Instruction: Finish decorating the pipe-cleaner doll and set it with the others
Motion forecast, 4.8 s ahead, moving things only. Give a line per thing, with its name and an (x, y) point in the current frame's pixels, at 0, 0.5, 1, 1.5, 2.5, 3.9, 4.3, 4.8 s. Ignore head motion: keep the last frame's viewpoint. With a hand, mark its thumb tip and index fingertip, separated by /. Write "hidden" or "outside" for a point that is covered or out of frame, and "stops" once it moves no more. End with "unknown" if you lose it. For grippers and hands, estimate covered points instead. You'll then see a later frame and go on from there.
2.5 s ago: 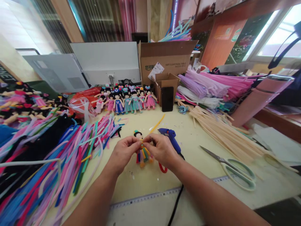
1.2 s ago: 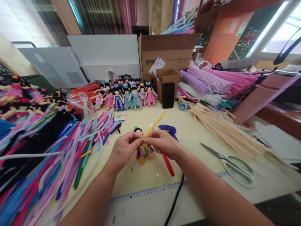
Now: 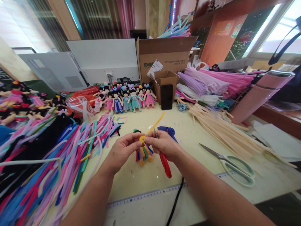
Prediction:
small yellow pipe-cleaner ring: (142, 139) (140, 142) (141, 139) (139, 138) (133, 135) (125, 132) (127, 132) (129, 132)
red-handled scissors: (163, 158) (161, 160) (161, 158) (160, 157) (197, 140) stops
large pale green scissors: (226, 162) (226, 162) (226, 162) (226, 162) (232, 163) (140, 143) (142, 144) (144, 143)
left hand: (143, 142)/(144, 139) (144, 147)/(142, 142) (142, 141)/(140, 140) (141, 140)/(138, 141) (137, 137)/(134, 134) (130, 132)/(126, 133) (132, 132)/(130, 134) (135, 132)/(132, 134)
right hand: (141, 140)/(147, 143) (140, 143)/(145, 146) (142, 139)/(145, 142) (145, 132)/(144, 139) (231, 165)/(219, 150) (140, 157)/(141, 138) stops

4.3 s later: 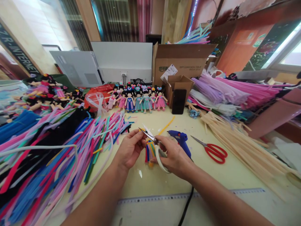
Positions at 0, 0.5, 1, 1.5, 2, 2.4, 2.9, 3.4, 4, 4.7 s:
small yellow pipe-cleaner ring: (142, 131) (143, 132) (145, 132) (145, 132) (144, 133) (145, 135) (145, 136) (145, 136) (142, 132) (143, 133)
large pale green scissors: (158, 144) (158, 144) (158, 144) (160, 145) (161, 145) (162, 145) (163, 147) (164, 146) (159, 145) (160, 145)
left hand: (147, 132)/(144, 133) (149, 132)/(146, 134) (150, 134)/(148, 135) (150, 135)/(148, 136) (151, 137)/(149, 138) (150, 137)/(148, 138) (150, 140)/(148, 140) (150, 140)/(147, 142) (148, 135)/(145, 135) (149, 135)/(146, 138)
right hand: (151, 158)/(152, 141) (152, 157)/(152, 139) (154, 154)/(152, 142) (158, 156)/(154, 141) (159, 156)/(153, 143) (160, 155)/(154, 143) (161, 159)/(155, 146) (161, 156)/(156, 146) (156, 155)/(154, 145) (158, 154)/(153, 144)

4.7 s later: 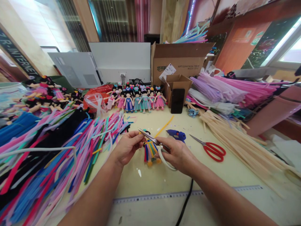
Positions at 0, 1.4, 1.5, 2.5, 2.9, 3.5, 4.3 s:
small yellow pipe-cleaner ring: (142, 132) (139, 131) (139, 131) (138, 130) (136, 129) (144, 133) (155, 140)
large pale green scissors: (159, 144) (156, 144) (156, 143) (156, 142) (164, 150) (233, 171) (248, 175)
left hand: (148, 135)/(145, 138) (142, 133)/(142, 133) (142, 133)/(142, 133) (142, 130)/(140, 132) (142, 131)/(138, 129) (148, 137)/(146, 134) (157, 146)/(156, 137)
right hand: (156, 153)/(152, 143) (155, 153)/(152, 144) (154, 153)/(152, 144) (154, 151)/(151, 141) (157, 160)/(151, 149) (228, 166)/(224, 162) (155, 139)/(159, 143)

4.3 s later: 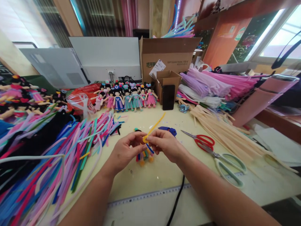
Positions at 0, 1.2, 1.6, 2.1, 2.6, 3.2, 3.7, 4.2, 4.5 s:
pipe-cleaner doll with striped skirt: (143, 153) (141, 147) (126, 138) (124, 136) (131, 125) (147, 132) (31, 156) (115, 128) (133, 126)
small yellow pipe-cleaner ring: (145, 139) (143, 143) (152, 128) (157, 163) (158, 167) stops
blue hot glue gun: (170, 131) (170, 131) (170, 131) (170, 131) (169, 133) (170, 135) (170, 134) (168, 130) (172, 121)
long yellow pipe cleaner: (157, 124) (157, 124) (157, 124) (157, 124) (157, 124) (160, 123) (66, 124) (54, 156) (54, 156)
left hand: (147, 146)/(146, 136) (142, 140)/(136, 142) (132, 139)/(125, 130) (125, 134)/(124, 127) (130, 122)/(132, 119) (149, 127)/(146, 125) (45, 149)/(35, 147) (116, 124)/(115, 119) (139, 128)/(134, 122)
right hand: (144, 139)/(149, 142) (144, 142)/(148, 146) (153, 130)/(156, 132) (161, 163)/(162, 167) (173, 143)/(177, 137) (171, 141)/(171, 138) (171, 142)/(170, 138) (164, 138)/(165, 138) (164, 129)/(161, 126)

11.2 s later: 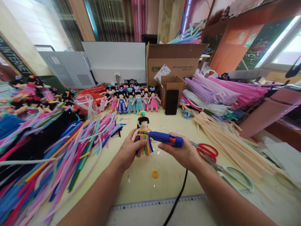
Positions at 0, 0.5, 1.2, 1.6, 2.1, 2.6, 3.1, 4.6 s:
pipe-cleaner doll with striped skirt: (144, 135) (144, 135) (144, 135) (137, 131) (135, 131) (137, 133) (142, 135) (153, 142)
small yellow pipe-cleaner ring: (155, 174) (155, 174) (155, 174) (155, 174) (155, 174) (155, 175) (147, 149) (153, 139)
blue hot glue gun: (166, 139) (167, 138) (168, 138) (170, 133) (167, 136) (167, 136) (167, 136) hidden
left hand: (150, 140)/(146, 132) (149, 140)/(145, 132) (150, 141)/(145, 132) (142, 135)/(140, 128) (140, 135)/(139, 125) (141, 137)/(140, 128) (147, 141)/(145, 130) (159, 148)/(154, 137)
right hand: (157, 145)/(168, 148) (158, 144)/(168, 148) (159, 143)/(170, 147) (163, 136)/(167, 139) (171, 149)/(169, 150) (159, 172)/(157, 174) (148, 148)/(149, 145) (156, 139)/(156, 139)

